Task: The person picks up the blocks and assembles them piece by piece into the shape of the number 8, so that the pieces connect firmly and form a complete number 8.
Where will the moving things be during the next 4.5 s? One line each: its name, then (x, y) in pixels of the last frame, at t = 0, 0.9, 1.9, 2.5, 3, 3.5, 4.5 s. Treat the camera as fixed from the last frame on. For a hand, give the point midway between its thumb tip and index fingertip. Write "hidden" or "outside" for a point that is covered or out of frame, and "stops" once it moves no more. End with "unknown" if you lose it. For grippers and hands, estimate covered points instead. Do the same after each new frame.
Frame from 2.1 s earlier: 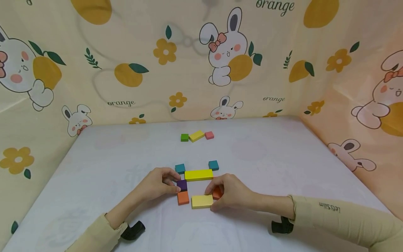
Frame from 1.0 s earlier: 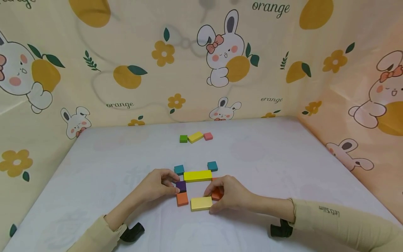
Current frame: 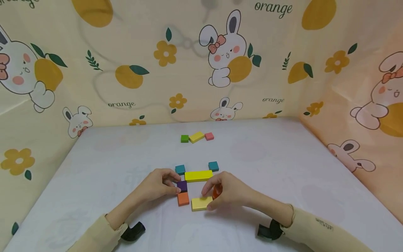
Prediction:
left hand: (185, 185) (184, 194) (187, 198) (190, 196) (201, 201) stops
right hand: (208, 201) (210, 200) (211, 200) (215, 195) (227, 191) (224, 194) (223, 164)

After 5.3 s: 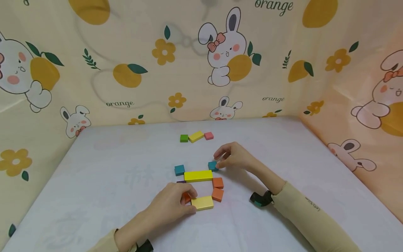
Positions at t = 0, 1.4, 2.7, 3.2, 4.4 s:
green cube block: (184, 139) (184, 139) (184, 139) (185, 138) (180, 150)
left hand: (202, 205) (178, 162) (183, 135) (187, 137) (182, 149)

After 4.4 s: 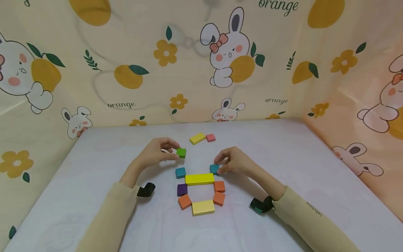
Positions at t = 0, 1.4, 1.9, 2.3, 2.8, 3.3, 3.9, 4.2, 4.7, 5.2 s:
green cube block: (181, 153) (181, 162) stops
left hand: (183, 152) (183, 161) (183, 161) (182, 161) (181, 166) (183, 171) (180, 160) (184, 159) stops

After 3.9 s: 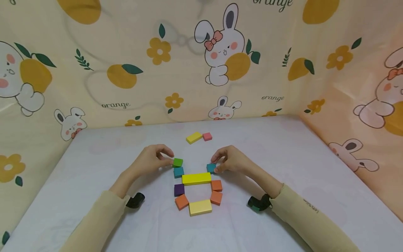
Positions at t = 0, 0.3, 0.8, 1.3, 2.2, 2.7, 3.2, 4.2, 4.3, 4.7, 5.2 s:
left hand: (177, 160) (180, 159) (182, 160) (182, 160) (178, 170) stops
right hand: (216, 166) (216, 166) (216, 166) (217, 166) (217, 166) (216, 166) (217, 163) (216, 132) (216, 133) (215, 135) (212, 137)

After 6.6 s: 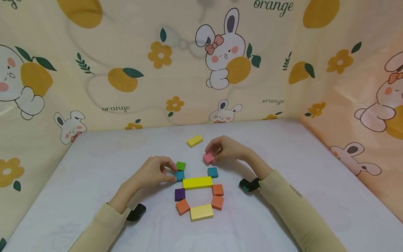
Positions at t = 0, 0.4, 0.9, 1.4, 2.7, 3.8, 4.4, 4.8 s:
right hand: (213, 156) (212, 160) (211, 160) (212, 160) (205, 135) (201, 139) (203, 139) (200, 146)

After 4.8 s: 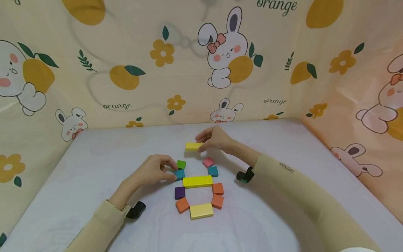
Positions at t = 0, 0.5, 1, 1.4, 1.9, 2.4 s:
light yellow rectangular block: (194, 147) (193, 155) (193, 158) stops
right hand: (201, 145) (200, 153) (199, 155) (200, 155) (200, 156) (203, 150)

